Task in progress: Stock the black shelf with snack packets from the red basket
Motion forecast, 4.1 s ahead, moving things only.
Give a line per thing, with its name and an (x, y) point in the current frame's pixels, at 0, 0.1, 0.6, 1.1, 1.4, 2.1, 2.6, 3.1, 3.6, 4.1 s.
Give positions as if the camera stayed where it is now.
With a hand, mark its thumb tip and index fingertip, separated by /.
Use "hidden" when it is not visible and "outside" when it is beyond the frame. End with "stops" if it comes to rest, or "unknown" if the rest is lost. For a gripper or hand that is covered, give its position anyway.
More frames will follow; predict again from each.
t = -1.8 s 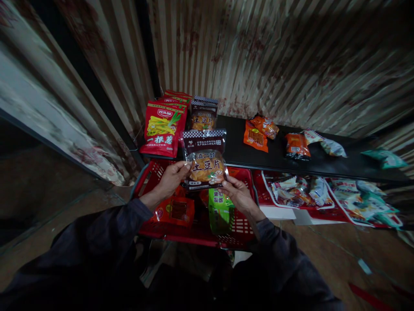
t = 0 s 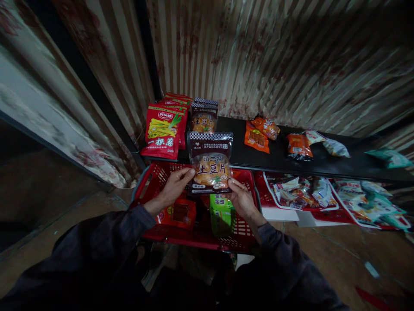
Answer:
brown potato chip packet with checkered trim: (210, 162) (210, 162) (210, 163) (214, 160) (212, 165) (199, 177) (211, 194) (210, 192) (204, 178) (206, 177)
left hand: (198, 172)/(198, 176) (197, 171)/(197, 178) (193, 172)/(193, 168) (194, 179)/(197, 169) (204, 194)/(202, 171) (198, 185)/(200, 179) (205, 192)/(211, 191) (195, 182)/(203, 184) (187, 167)/(197, 171) (194, 175)/(200, 172)
right hand: (228, 182)/(225, 181) (228, 182)/(225, 181) (228, 182)/(224, 182) (231, 183)/(224, 179) (222, 196)/(221, 180) (212, 205)/(208, 191) (230, 181)/(225, 182) (229, 180)/(226, 186) (222, 188)/(221, 183) (225, 185)/(226, 184)

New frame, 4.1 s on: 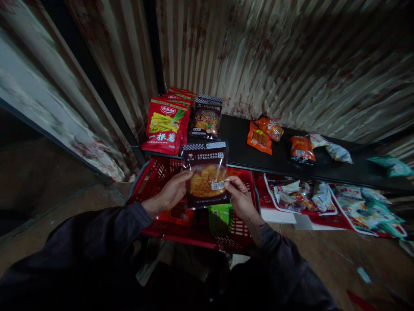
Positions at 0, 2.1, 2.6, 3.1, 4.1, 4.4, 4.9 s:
brown potato chip packet with checkered trim: (206, 175) (226, 173) (221, 173) (210, 174) (208, 160) (210, 127) (206, 132)
left hand: (195, 172)/(201, 170) (205, 203)/(213, 187) (196, 180)/(198, 170) (199, 177)/(201, 175) (194, 163)/(197, 167) (193, 130)/(196, 134) (200, 134)/(194, 121)
right hand: (225, 184)/(227, 184) (225, 202)/(220, 183) (226, 189)/(219, 185) (221, 189)/(216, 187) unknown

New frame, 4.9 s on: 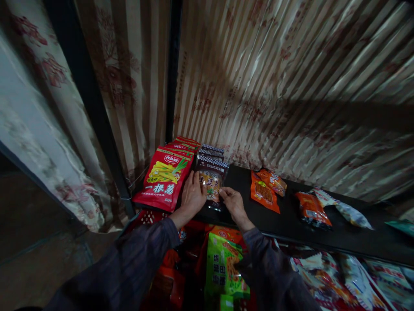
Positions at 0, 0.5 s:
right hand: (219, 189)/(219, 191) (221, 175)/(223, 174)

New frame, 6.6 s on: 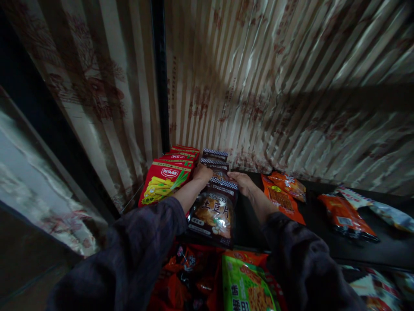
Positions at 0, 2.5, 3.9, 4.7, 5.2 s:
right hand: (225, 174)/(229, 174) (234, 166)/(232, 174) (226, 190)/(230, 195) unknown

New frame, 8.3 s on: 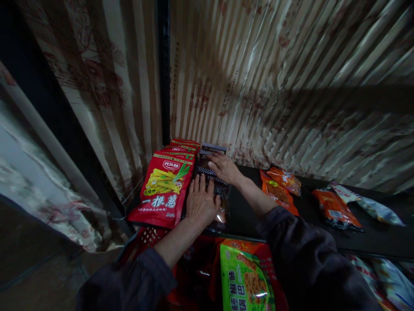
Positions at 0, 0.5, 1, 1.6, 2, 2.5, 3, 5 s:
green snack packet: (246, 279) (246, 279) (246, 279) (246, 279) (246, 279) (246, 279) (246, 279) (237, 286)
left hand: (216, 196)/(210, 179) (216, 195)/(207, 179) (216, 193)/(210, 178) (216, 277)/(222, 245) (202, 264)/(201, 228) (207, 264)/(204, 229) (206, 261)/(204, 229) unknown
right hand: (209, 163)/(205, 157) (206, 170)/(203, 162) (228, 163)/(224, 160) (228, 210)/(224, 200) (222, 225)/(220, 209) (223, 219)/(219, 212) (222, 217)/(218, 210) (244, 291)/(238, 278)

